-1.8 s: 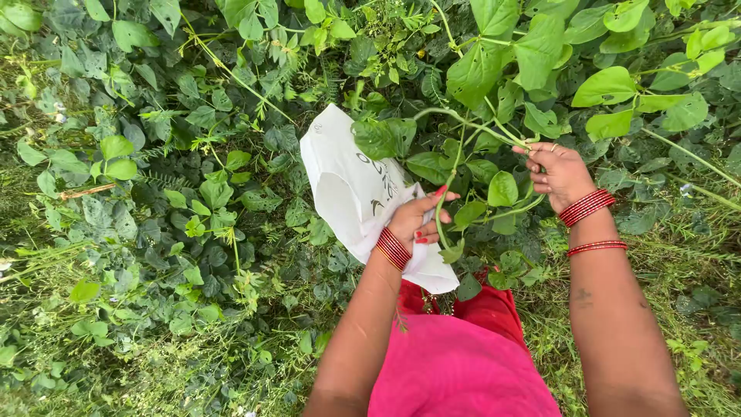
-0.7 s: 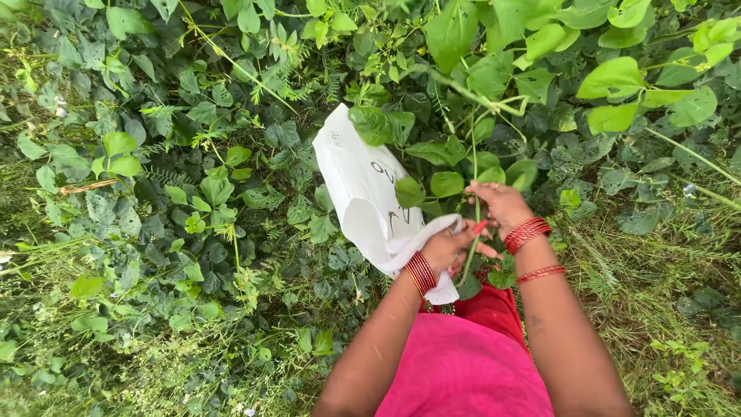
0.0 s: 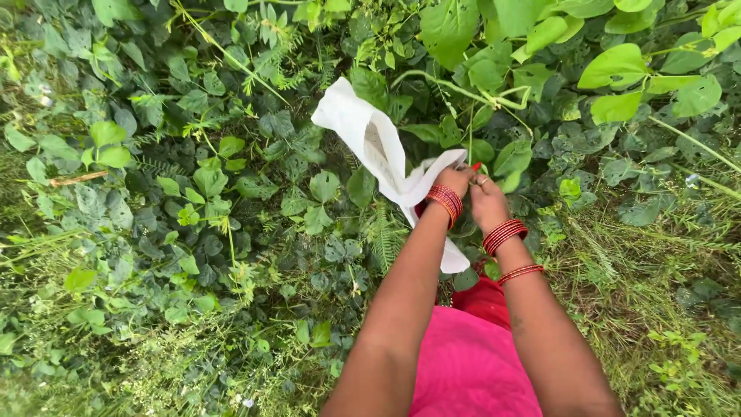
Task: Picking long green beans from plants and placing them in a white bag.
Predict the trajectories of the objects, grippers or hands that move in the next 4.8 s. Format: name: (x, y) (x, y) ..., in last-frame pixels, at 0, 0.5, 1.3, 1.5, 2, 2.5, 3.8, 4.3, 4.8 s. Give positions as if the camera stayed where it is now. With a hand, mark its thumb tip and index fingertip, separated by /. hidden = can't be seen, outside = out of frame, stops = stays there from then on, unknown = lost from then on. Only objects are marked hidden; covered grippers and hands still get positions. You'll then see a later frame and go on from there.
white tote bag: (376, 151) (364, 155) (367, 156) (365, 156) (365, 154) (366, 155) (361, 206) (370, 241) (407, 249)
bunch of long green beans: (477, 182) (512, 170) (518, 173) (518, 175) (514, 181) (507, 192) (582, 222) (647, 87) (679, 57)
left hand: (473, 170)/(465, 170) (454, 173)/(453, 178) (452, 180)/(451, 180) (452, 180)/(453, 180) (454, 181)/(451, 178) (454, 182)/(451, 180) (421, 256)/(421, 235) (430, 352)/(436, 333) (456, 380)/(465, 372)
right hand: (474, 184)/(468, 183) (522, 136)/(534, 119) (516, 131)/(508, 125) (515, 133)/(510, 132) (510, 134)/(508, 131) (512, 142)/(506, 133) (651, 183)/(670, 168) (730, 44)/(723, 39) outside

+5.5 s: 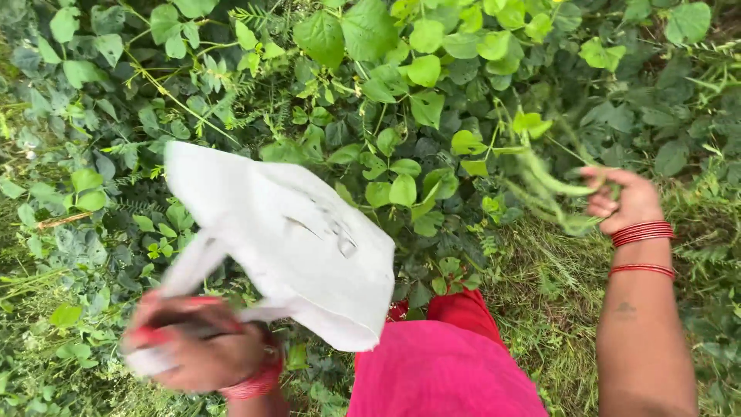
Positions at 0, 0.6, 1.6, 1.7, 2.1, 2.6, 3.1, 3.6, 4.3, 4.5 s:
white tote bag: (295, 237) (344, 125) (350, 141) (352, 138) (344, 127) (348, 139) (355, 149) (352, 140) (361, 146) (370, 143)
bunch of long green beans: (556, 191) (490, 212) (485, 218) (490, 217) (568, 236) (455, 276) (408, 246) (388, 240) (395, 242) (389, 242)
left hand: (153, 334)/(153, 301) (454, 218)/(450, 207) (477, 229)/(470, 222) (474, 236)/(470, 220) (414, 219)/(417, 197) (410, 273)/(416, 242) (417, 285)/(412, 283) (394, 276)/(392, 278) (403, 275)/(404, 276) (398, 271)/(402, 274)
right hand: (604, 168)/(589, 172) (505, 206)/(493, 204) (493, 199)/(486, 195) (499, 199)/(493, 189) (607, 237)/(625, 219) (481, 271)/(467, 255) (529, 214)/(512, 197) (605, 250)/(635, 235) (572, 257)/(573, 249) (564, 250)/(567, 238)

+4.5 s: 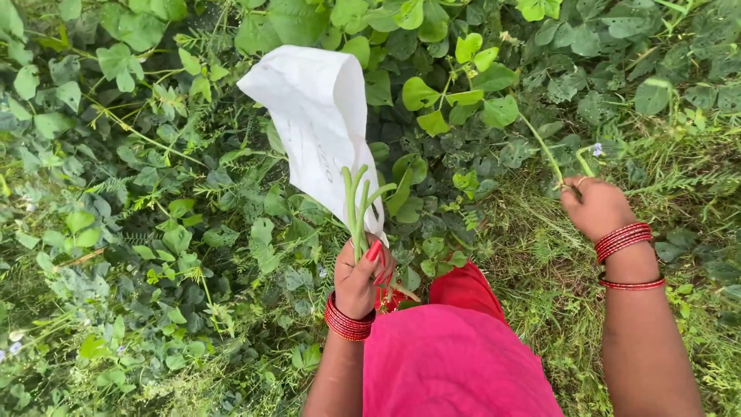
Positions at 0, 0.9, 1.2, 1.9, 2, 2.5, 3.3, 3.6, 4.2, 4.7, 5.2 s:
white tote bag: (315, 127) (323, 128) (336, 127) (315, 126) (280, 155) (225, 235) (217, 225) (215, 221) (213, 223) (216, 219) (220, 215)
bunch of long green beans: (359, 222) (366, 219) (407, 244) (278, 223) (166, 251) (132, 320) (147, 325) (151, 318) (155, 316) (163, 310) (172, 304)
left hand: (372, 250)/(381, 252) (376, 232)/(392, 227) (415, 237)/(422, 238) (311, 251)/(313, 255) (215, 276)/(226, 281) (170, 336)/(186, 328) (174, 338)/(186, 328) (176, 331)/(187, 321) (180, 324)/(189, 317) (189, 321)/(199, 312) (201, 314)/(207, 306)
right hand: (565, 194)/(568, 181) (489, 223)/(473, 216) (373, 181)/(360, 174) (501, 139)/(494, 126) (531, 140)/(524, 130) (455, 111)/(445, 98) (401, 151)/(407, 153) (455, 185)/(446, 187) (495, 172)/(481, 169) (408, 44)/(392, 52) (625, 35)/(614, 33)

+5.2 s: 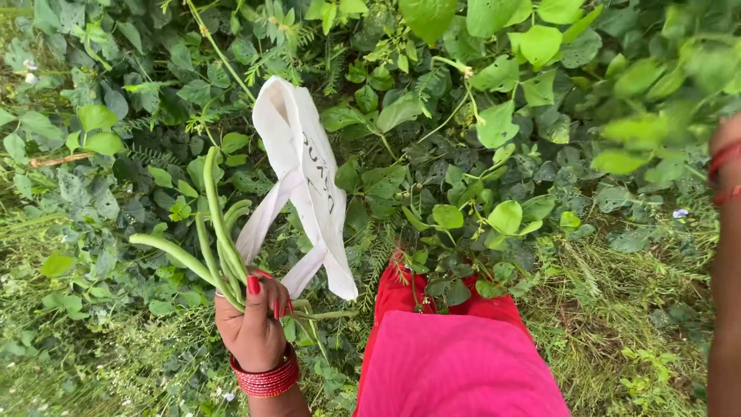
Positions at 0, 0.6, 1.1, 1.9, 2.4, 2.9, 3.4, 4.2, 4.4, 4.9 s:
white tote bag: (303, 176) (314, 178) (317, 180) (318, 178) (309, 184) (306, 177) (319, 176) (314, 181) (314, 173) (322, 175)
bunch of long green beans: (220, 261) (241, 251) (242, 259) (240, 252) (247, 251) (267, 251) (288, 247) (292, 242) (296, 239) (306, 236)
pale yellowish bean pod: hidden hidden hidden hidden hidden hidden outside (625, 86) (630, 108) (595, 121)
left hand: (253, 282)/(258, 274) (272, 274)/(276, 267) (273, 280)/(278, 273) (271, 273)/(275, 268) (276, 275)/(276, 267) (298, 275)/(301, 270) (315, 270)/(318, 263) (319, 269)/(318, 260) (318, 267)/(320, 257) (333, 265)/(337, 257)
right hand: (713, 149)/(700, 143) (585, 214)/(589, 217) (580, 161)/(585, 153) (477, 207)/(476, 202) unknown

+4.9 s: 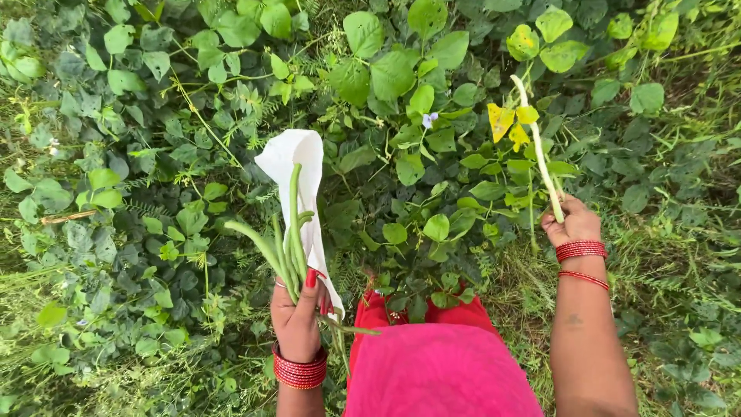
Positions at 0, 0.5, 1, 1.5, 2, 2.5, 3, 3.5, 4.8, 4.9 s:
white tote bag: (299, 203) (313, 193) (335, 194) (363, 214) (312, 203) (323, 192) (370, 214) (388, 225) (435, 241) (433, 243)
bunch of long green beans: (287, 255) (329, 251) (384, 239) (450, 258) (275, 249) (314, 271) (298, 261) (379, 265) (473, 310) (481, 317)
pale yellowish bean pod: (538, 148) (534, 154) (529, 197) (484, 233) (281, 226) (314, 265) (312, 278) (364, 317) (488, 292) (493, 305)
left hand: (312, 279)/(315, 273) (349, 274)/(350, 265) (397, 248)/(406, 242) (455, 285)/(462, 273) (315, 276)/(313, 284) (323, 283)/(332, 300) (323, 279)/(327, 279) (390, 265)/(391, 257) (468, 347)/(476, 335) (471, 363)/(476, 347)
right hand: (564, 200)/(559, 192) (564, 216)/(568, 208) (611, 223)/(637, 208) (510, 173)/(528, 130) (451, 243)/(452, 216) (389, 284)/(376, 270) (431, 242)/(422, 240) (378, 314)/(369, 293) (481, 254)/(469, 257) (461, 267)/(453, 262)

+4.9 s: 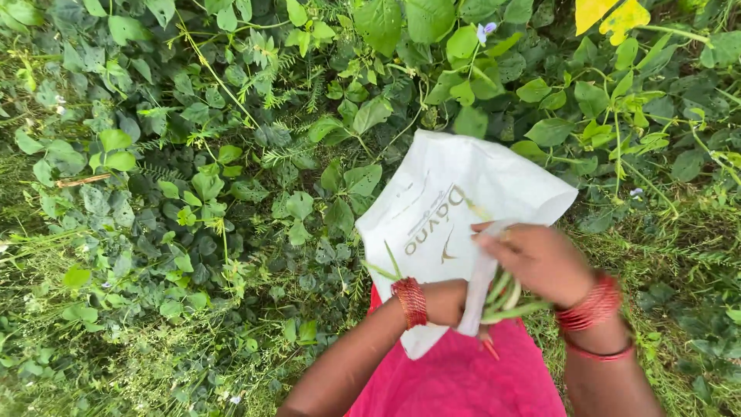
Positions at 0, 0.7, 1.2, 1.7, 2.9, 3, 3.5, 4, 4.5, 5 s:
white tote bag: (452, 220) (435, 232) (358, 256) (318, 260) (337, 244) (335, 239) (362, 270) (412, 302) (340, 259) (394, 257)
bunch of long green beans: (498, 295) (353, 156) (179, 202) (118, 264) (128, 205) (130, 201) (183, 177) (300, 149) (314, 138) (385, 132)
pale yellowish bean pod: (512, 284) (341, 156) (185, 198) (142, 262) (131, 190) (133, 187) (180, 162) (288, 125) (307, 111) (377, 116)
left hand: (486, 341)/(491, 325) (362, 154)/(369, 132) (182, 202)/(185, 186) (106, 263)/(96, 240) (136, 183)/(128, 158) (138, 180)/(124, 153) (218, 158)/(207, 136) (350, 147)/(344, 135) (374, 147)/(367, 127) (416, 160)/(423, 139)
right hand: (482, 247)/(473, 240) (430, 319)/(443, 314) (445, 282)/(443, 277) (358, 367)/(343, 351) (383, 301)/(362, 298) (382, 296)/(361, 290) (357, 361)/(344, 343) (300, 386)/(305, 373) (384, 291)/(378, 279) (436, 199)/(442, 135)

